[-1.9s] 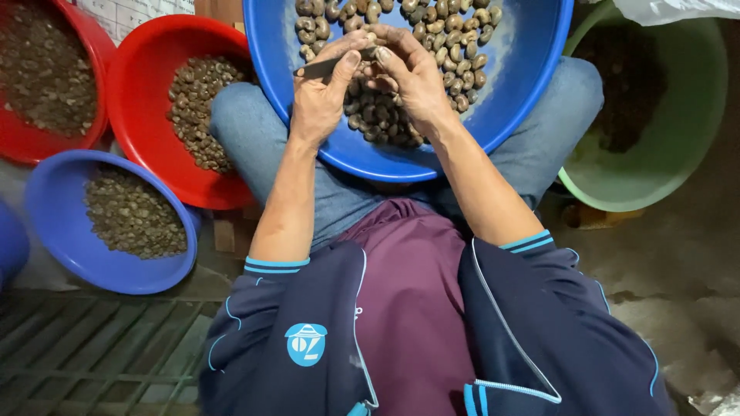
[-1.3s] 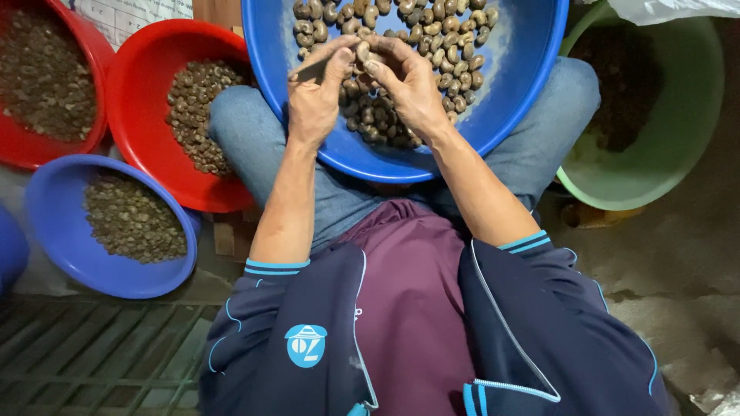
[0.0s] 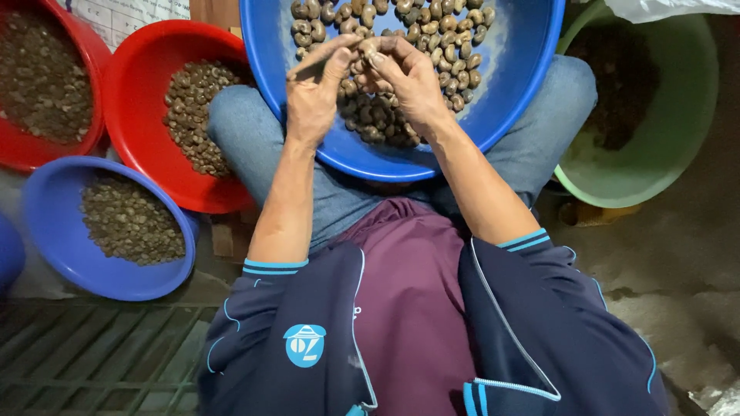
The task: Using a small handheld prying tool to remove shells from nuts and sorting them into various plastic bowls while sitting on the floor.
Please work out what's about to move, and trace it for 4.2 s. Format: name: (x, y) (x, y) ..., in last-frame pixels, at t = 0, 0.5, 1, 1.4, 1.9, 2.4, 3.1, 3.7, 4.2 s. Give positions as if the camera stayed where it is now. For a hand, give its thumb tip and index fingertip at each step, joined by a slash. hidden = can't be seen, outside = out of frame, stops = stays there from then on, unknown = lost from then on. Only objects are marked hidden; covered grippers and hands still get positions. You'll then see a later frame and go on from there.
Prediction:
brown cashew nut: (368, 53) (623, 58) hidden hidden hidden hidden hidden hidden hidden
left hand: (349, 59)/(352, 40) (337, 51)/(341, 35) (333, 52)/(338, 36) (333, 58)/(339, 46) (338, 56)/(344, 42) (351, 62)/(358, 45) (351, 65)/(359, 52) (351, 62)/(357, 46) (356, 67)/(363, 53)
right hand: (375, 56)/(364, 47) (631, 62)/(623, 59) (475, 47)/(477, 23) (403, 70)/(394, 58) (390, 78)/(397, 66) (366, 65)/(363, 42) (366, 75)/(365, 45) (366, 71)/(368, 48) (370, 69)/(369, 44)

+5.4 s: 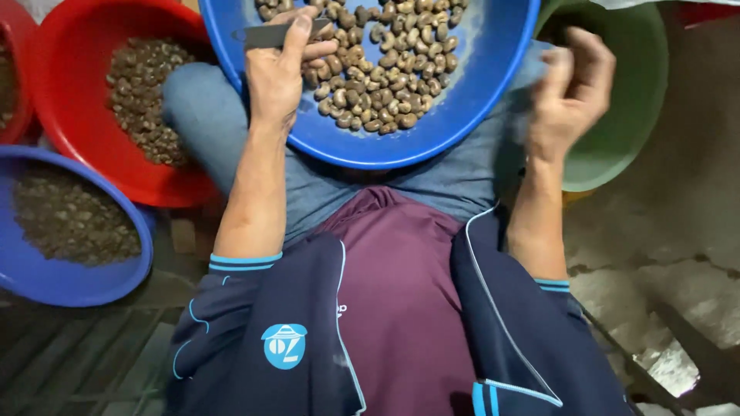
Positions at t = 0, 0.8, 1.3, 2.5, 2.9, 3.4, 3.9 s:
small dark metal prying knife: (274, 35) (276, 39) (293, 51) (287, 53) (296, 55) (294, 55) (276, 42)
brown cashew nut: hidden hidden (341, 31) (347, 44) (345, 47) (366, 58) hidden
left hand: (305, 28)/(310, 11) (304, 33)/(310, 19) (325, 46)/(331, 26) (326, 49)/(334, 33) (333, 49)/(340, 37) (330, 53)/(339, 44) (305, 34)/(310, 17)
right hand: (553, 53)/(569, 33) (346, 63)/(346, 44) (346, 45)/(340, 18) (352, 57)/(352, 29) (347, 62)/(353, 36) (356, 72)/(364, 40) (616, 59)/(664, 42)

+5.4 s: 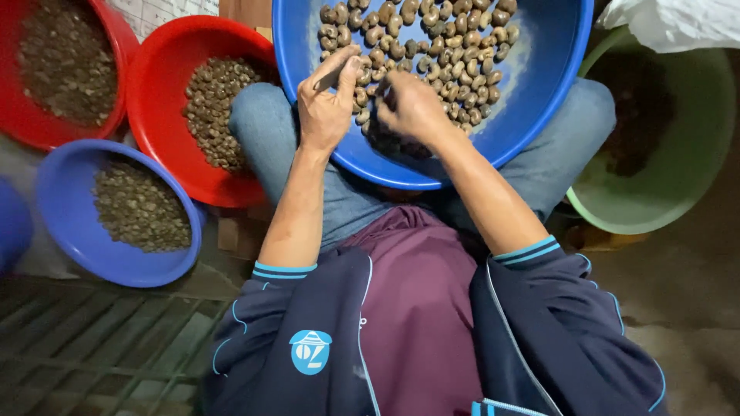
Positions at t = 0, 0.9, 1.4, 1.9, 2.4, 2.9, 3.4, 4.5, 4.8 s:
small dark metal prying knife: (332, 77) (344, 86) (339, 85) (333, 82) (332, 81) (331, 76) (324, 77) (327, 80) (313, 81)
brown cashew nut: hidden (387, 62) (387, 58) (384, 71) (434, 60) (661, 111) hidden hidden hidden
brown cashew nut: hidden hidden hidden hidden hidden hidden hidden (376, 72) (406, 60)
left hand: (356, 64)/(355, 47) (375, 82)/(380, 64) (372, 77)/(379, 64) (369, 76)/(377, 60) (363, 71)/(373, 58) (358, 66)/(364, 54) (347, 69)/(353, 55) (361, 74)/(367, 60) (344, 68)/(353, 56)
right hand: (383, 104)/(386, 89) (399, 56)/(390, 61) (388, 73)/(381, 58) (387, 81)/(380, 71) (434, 76)/(437, 64) (642, 104)/(664, 85) (406, 58)/(403, 36) (372, 81)/(383, 67) (406, 73)/(417, 58)

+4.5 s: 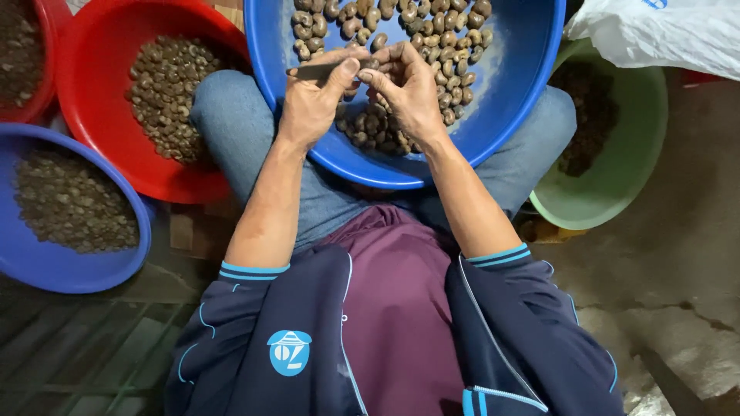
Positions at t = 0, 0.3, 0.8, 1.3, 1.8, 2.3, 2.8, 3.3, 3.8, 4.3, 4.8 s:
small dark metal prying knife: (320, 70) (304, 70) (318, 66) (315, 67) (311, 68) (317, 71) (313, 69) (319, 72) (314, 71) (314, 66) (315, 62)
brown cashew nut: (370, 66) (400, 56) hidden hidden hidden hidden hidden hidden hidden hidden hidden
brown cashew nut: hidden hidden hidden hidden (368, 55) (367, 67) (367, 65) (370, 64) (373, 69) (483, 70) hidden
left hand: (357, 67)/(362, 52) (338, 59)/(347, 47) (348, 59)/(355, 47) (341, 61)/(347, 48) (343, 59)/(349, 43) (350, 64)/(359, 51) (350, 64)/(355, 49) (354, 67)/(362, 56) (354, 68)/(364, 57) (345, 60)/(351, 48) (347, 57)/(353, 43)
right hand: (364, 75)/(375, 61) (399, 69)/(411, 55) (619, 100)/(649, 87) (377, 50)/(380, 12) (378, 56)/(377, 36) (371, 76)/(372, 49) (370, 78)/(370, 49) (366, 80)/(373, 49) (363, 81)/(381, 64) (485, 71)/(499, 67) (554, 78)/(565, 67)

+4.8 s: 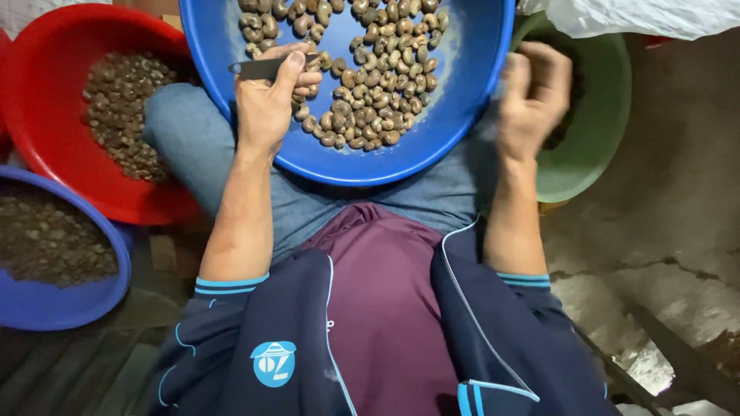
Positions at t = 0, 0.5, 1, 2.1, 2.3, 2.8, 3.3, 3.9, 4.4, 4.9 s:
right hand: (510, 59)/(518, 47) (357, 54)/(350, 33) (328, 69)/(327, 50) (366, 60)/(355, 33) (352, 54)/(345, 46) (334, 64)/(336, 46) (329, 77)/(334, 59) (546, 60)/(561, 57) (369, 72)/(366, 47) (331, 74)/(332, 50)

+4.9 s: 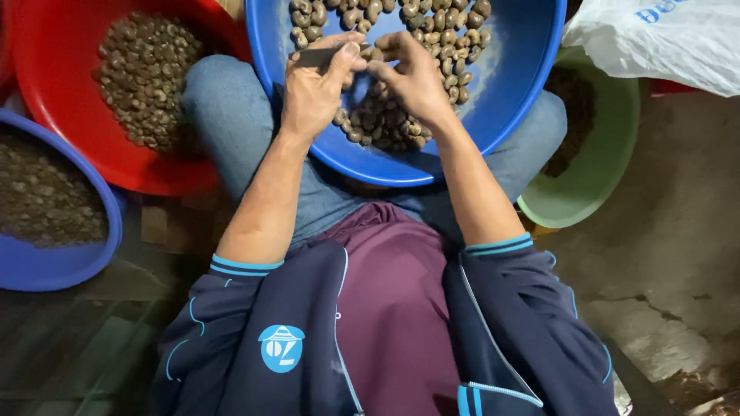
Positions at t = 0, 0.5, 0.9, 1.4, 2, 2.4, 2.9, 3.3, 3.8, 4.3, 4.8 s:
small dark metal prying knife: (323, 55) (325, 61) (328, 64) (328, 67) (330, 66) (323, 55) (325, 57) (324, 62) (328, 58) (333, 71) (332, 69)
brown cashew nut: (376, 55) (380, 59) (378, 56) (386, 56) (385, 63) (564, 67) hidden hidden hidden hidden hidden
brown cashew nut: hidden hidden hidden hidden hidden hidden hidden hidden (394, 39) (380, 63) (397, 64)
left hand: (355, 51)/(361, 39) (366, 61)/(372, 47) (367, 62)/(372, 50) (368, 66)/(376, 49) (368, 63)/(376, 53) (355, 50)/(359, 36) (356, 53)/(361, 41) (355, 58)/(360, 47) (356, 53)/(361, 41) (370, 69)/(379, 55) (364, 62)/(375, 50)
right hand: (378, 68)/(383, 44) (381, 78)/(387, 43) (380, 78)/(385, 45) (391, 72)/(387, 39) (380, 77)/(383, 45) (552, 77)/(569, 52) (499, 62)/(509, 36) (405, 36)/(410, 7) (386, 50)/(389, 36) (386, 67)/(376, 47) (403, 72)/(398, 55)

